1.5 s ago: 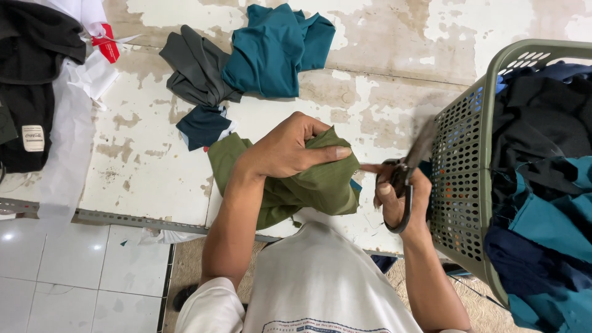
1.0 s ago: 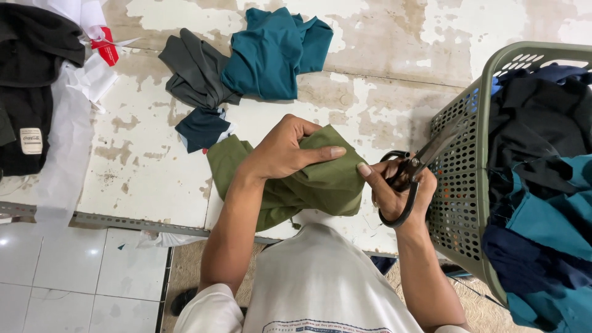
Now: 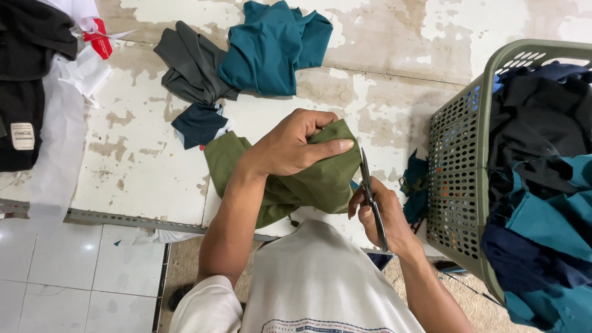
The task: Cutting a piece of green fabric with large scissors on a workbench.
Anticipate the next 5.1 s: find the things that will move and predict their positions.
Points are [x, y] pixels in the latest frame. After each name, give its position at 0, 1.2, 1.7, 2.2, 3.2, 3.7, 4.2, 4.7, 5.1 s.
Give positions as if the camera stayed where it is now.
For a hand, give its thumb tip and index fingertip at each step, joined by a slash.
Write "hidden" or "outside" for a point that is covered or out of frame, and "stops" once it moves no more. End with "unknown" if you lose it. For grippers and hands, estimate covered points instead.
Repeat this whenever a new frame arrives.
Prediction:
right hand: [365, 210]/[355, 205] [373, 193]/[365, 205] [370, 200]/[369, 208] [370, 194]/[369, 209] [366, 192]/[365, 211] [365, 194]/[366, 211] stops

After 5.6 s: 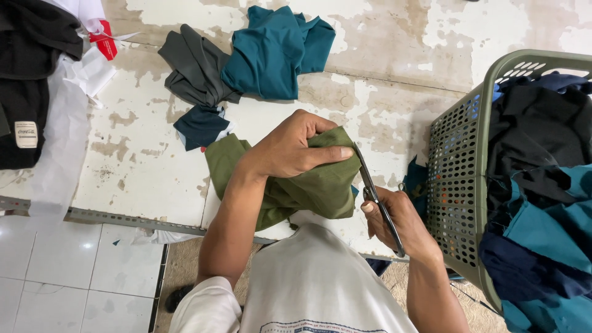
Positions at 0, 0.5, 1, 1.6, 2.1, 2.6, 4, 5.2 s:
large black-handled scissors: [373, 195] [373, 194] [373, 193] [374, 199] [373, 203] [371, 198] [373, 191] [420, 176]
left hand: [352, 154]/[336, 165] [351, 154]/[335, 164] [352, 153]/[335, 164] [347, 160]/[338, 171] [352, 169]/[339, 180] [357, 170]/[337, 181] [354, 166]/[336, 177] [324, 182]/[322, 167]
right hand: [363, 201]/[368, 221] [364, 200]/[371, 222] [366, 201]/[372, 218] [373, 222]/[369, 220] [371, 215]/[368, 222] [368, 207]/[366, 220] [366, 208]/[367, 215] [377, 170]/[393, 178]

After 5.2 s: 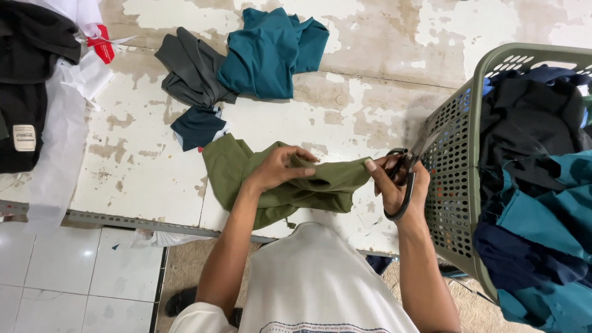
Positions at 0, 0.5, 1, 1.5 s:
olive green fabric: [291, 187] [271, 175] [283, 178] [284, 177]
large black-handled scissors: [411, 164] [381, 187] [377, 194] [394, 203]
left hand: [319, 176]/[317, 162] [293, 176]/[299, 178] [257, 152]/[263, 156] [349, 175]/[345, 183]
right hand: [370, 162]/[387, 170] [374, 191]/[381, 199] [370, 201]/[380, 206] [367, 179]/[357, 148]

